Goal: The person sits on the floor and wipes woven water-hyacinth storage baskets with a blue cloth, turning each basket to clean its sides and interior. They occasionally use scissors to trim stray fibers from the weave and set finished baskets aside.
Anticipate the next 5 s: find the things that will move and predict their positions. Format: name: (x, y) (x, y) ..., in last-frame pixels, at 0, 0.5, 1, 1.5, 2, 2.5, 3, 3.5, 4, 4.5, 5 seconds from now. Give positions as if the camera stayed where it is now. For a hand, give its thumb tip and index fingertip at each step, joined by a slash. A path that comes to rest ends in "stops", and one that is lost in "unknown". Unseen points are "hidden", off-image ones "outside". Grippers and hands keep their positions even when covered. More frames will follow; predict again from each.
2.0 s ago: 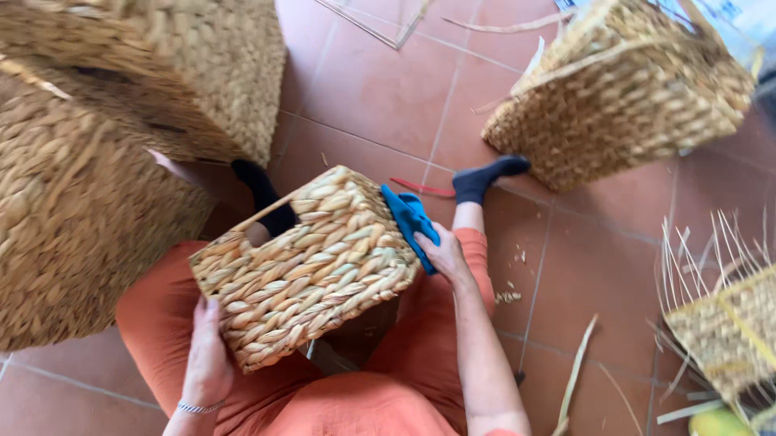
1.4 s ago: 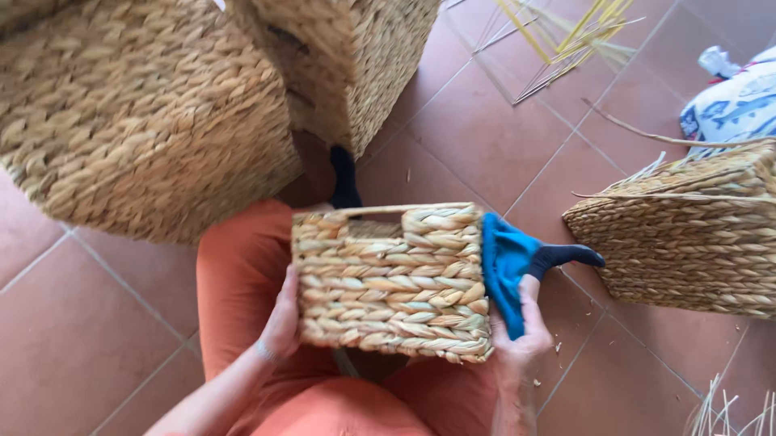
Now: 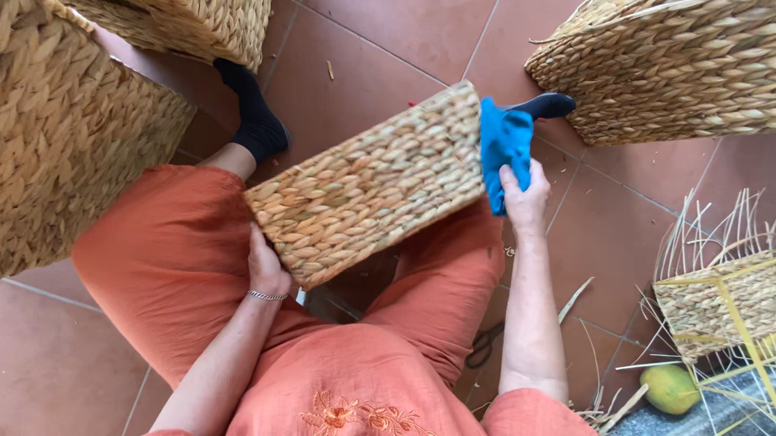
small rectangular woven basket: (370, 184) (386, 179) (389, 184) (382, 186) (387, 180) (372, 187) (380, 187) (377, 183) (363, 189) (372, 179) (363, 185)
blue cloth: (504, 148) (281, 224) (455, 125) (460, 162) (291, 249) (483, 133) (361, 174) (307, 200) (477, 148) (276, 240) (487, 128)
left hand: (249, 225)/(273, 213) (266, 225)/(279, 216) (272, 218)/(280, 207) (261, 222)/(276, 208) (264, 225)/(275, 210) (256, 223)/(277, 207) (250, 227)/(271, 209) (249, 225)/(265, 209) (249, 220)/(267, 204) (242, 221)/(263, 208) (254, 217)/(276, 201)
right hand: (505, 166)/(519, 156) (322, 254)/(316, 241) (441, 165)/(456, 137) (467, 198)/(479, 171) (326, 278)/(316, 250) (459, 172)/(481, 151) (402, 202)/(396, 177) (331, 240)/(329, 226) (470, 180)/(491, 159) (305, 274)/(300, 252) (468, 164)/(489, 149)

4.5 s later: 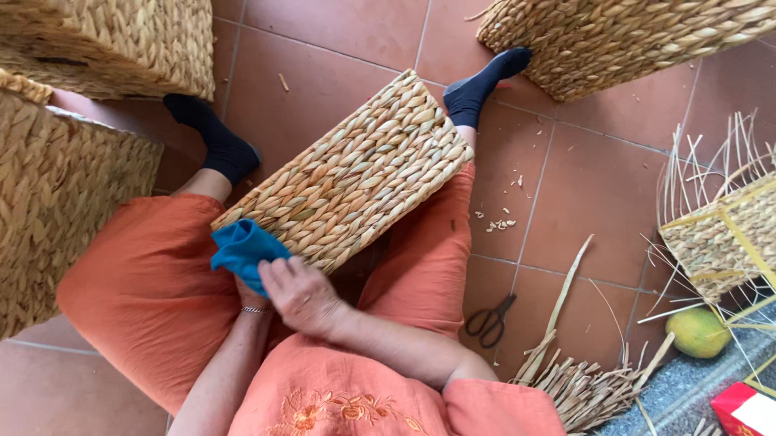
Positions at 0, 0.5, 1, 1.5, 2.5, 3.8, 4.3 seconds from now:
small rectangular woven basket: (346, 176) (335, 183) (357, 158) (345, 150) (359, 169) (342, 185) (347, 177)
blue cloth: (247, 251) (441, 99) (264, 199) (389, 89) (300, 181) (436, 127) (254, 271)
left hand: (224, 241)/(244, 225) (233, 235)/(255, 216) (232, 212)/(255, 195) (229, 198)/(257, 183) (240, 190)/(249, 183) (234, 209)/(240, 199) (226, 213)/(232, 204)
right hand: (283, 279)/(273, 259) (431, 140)/(447, 120) (318, 210)/(300, 192) (382, 122)/(389, 103) (331, 216)/(321, 203) (447, 160)/(456, 138) (294, 290)/(282, 274)

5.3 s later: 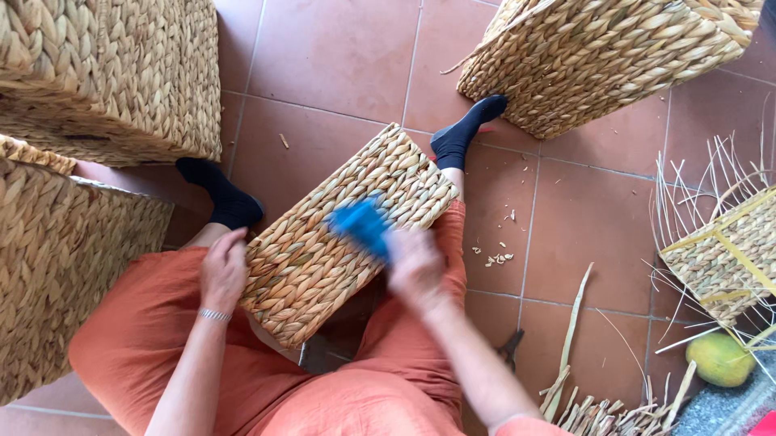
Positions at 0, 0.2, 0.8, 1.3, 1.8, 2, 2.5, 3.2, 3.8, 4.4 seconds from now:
small rectangular woven basket: (346, 236) (338, 235) (354, 216) (340, 205) (333, 213) (351, 194) (331, 214) (343, 196) (343, 200) (340, 209)
blue cloth: (361, 226) (464, 173) (484, 185) (325, 300) (360, 109) (262, 288) (358, 103) (279, 283) (287, 309) (337, 211)
left hand: (239, 242)/(244, 232) (285, 201)/(282, 193) (309, 174)/(313, 184) (237, 252)/(259, 232) (265, 222)/(281, 222) (255, 219)/(278, 241) (258, 223)/(278, 237) (253, 225)/(269, 237) (252, 231)/(268, 233) (252, 231)/(266, 248)
right hand: (400, 253)/(390, 238) (465, 190)/(477, 181) (489, 212)/(486, 193) (360, 330)/(358, 294) (360, 154)/(377, 136) (319, 304)/(302, 278) (361, 144)/(380, 127) (334, 280)/(322, 252) (341, 324)/(324, 297) (364, 256)/(363, 230)

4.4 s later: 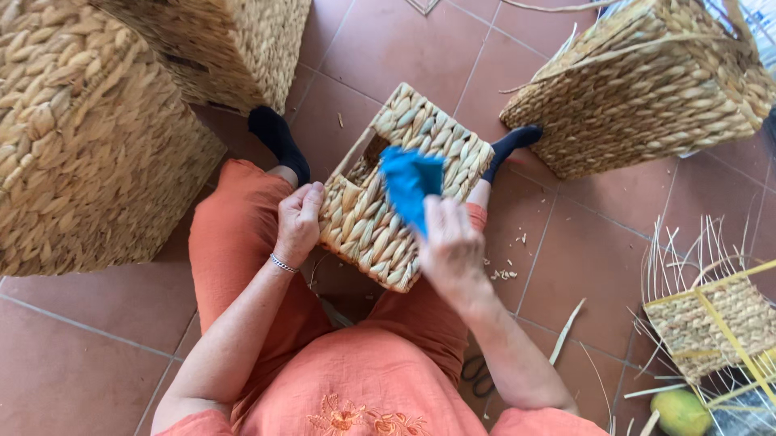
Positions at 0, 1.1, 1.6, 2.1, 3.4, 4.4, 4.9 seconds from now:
small rectangular woven basket: (398, 188) (386, 219) (395, 220) (396, 207) (391, 197) (401, 183) (401, 183)
blue cloth: (411, 182) (428, 177) (428, 177) (428, 177) (428, 177) (420, 176) (380, 222)
dark metal scissors: (478, 373) (478, 373) (481, 372) (492, 356) (424, 318) (480, 342) (478, 344)
left hand: (317, 187)/(323, 206) (370, 294)/(374, 289) (362, 290)/(368, 287) (377, 279)/(379, 275) (373, 298)/(373, 293) (373, 194)/(376, 172) (360, 211)/(355, 191)
right hand: (417, 229)/(428, 204) (500, 303)/(499, 301) (459, 371)/(479, 376) (484, 341)/(485, 348) (424, 328)/(380, 324) (458, 336)/(485, 337) (481, 310)/(492, 309)

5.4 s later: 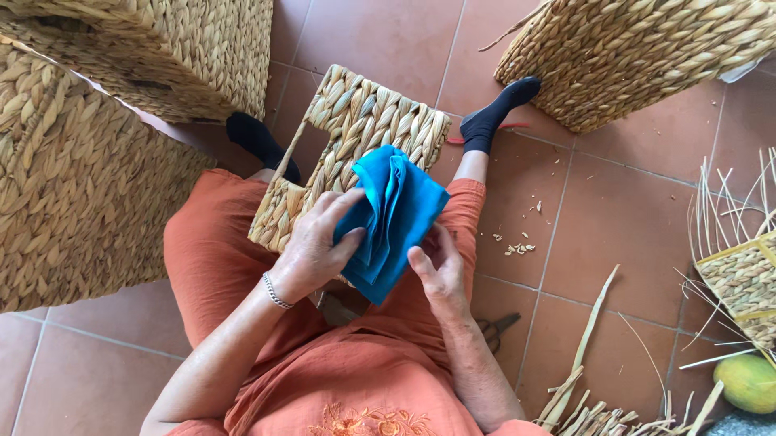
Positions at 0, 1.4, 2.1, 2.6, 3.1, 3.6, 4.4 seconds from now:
small rectangular woven basket: (346, 157) (346, 157) (346, 157) (349, 178) (359, 167) (383, 176) (439, 211)
blue cloth: (390, 220) (409, 305) (321, 251) (358, 80) (398, 63) (528, 82) (565, 228)
left hand: (361, 234)/(365, 194) (397, 306)/(398, 249) (281, 187)/(276, 169) (291, 178)/(305, 189) (293, 180)/(315, 189) (362, 227)/(360, 216) (331, 177)/(309, 169)
right hand: (411, 248)/(415, 218) (414, 300)/(397, 270) (379, 258)/(358, 231) (387, 125)/(392, 95) (416, 99)/(429, 67) (527, 99)/(543, 83) (574, 238)/(569, 228)

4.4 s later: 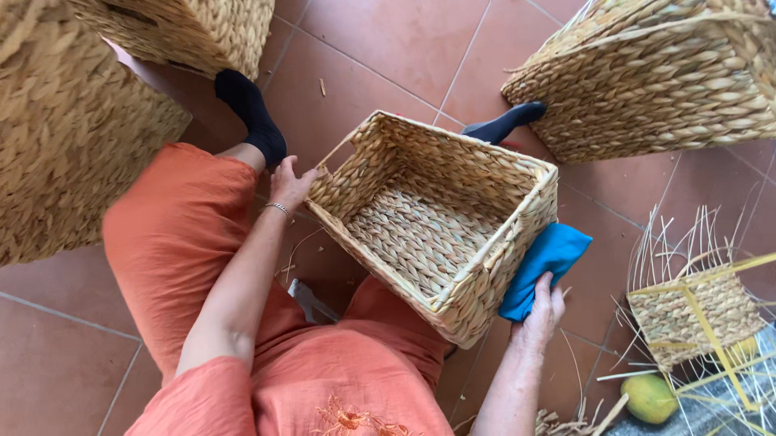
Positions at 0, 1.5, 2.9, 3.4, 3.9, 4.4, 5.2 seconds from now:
small rectangular woven basket: (430, 224) (359, 183) (369, 141) (375, 143) (367, 109) (367, 99) (385, 153)
blue cloth: (544, 264) (473, 194) (497, 163) (515, 184) (475, 139) (482, 156) (508, 98)
left hand: (322, 166)/(299, 151) (247, 240)/(229, 213) (274, 199)/(260, 165) (230, 181)/(233, 162) (278, 153)/(252, 124) (310, 192)/(274, 150) (319, 222)/(277, 183)
right hand: (550, 274)/(544, 262) (472, 186)/(469, 186) (494, 170)/(509, 153) (511, 186)/(517, 175) (472, 145)/(482, 134) (491, 151)/(490, 144) (488, 124)/(510, 108)

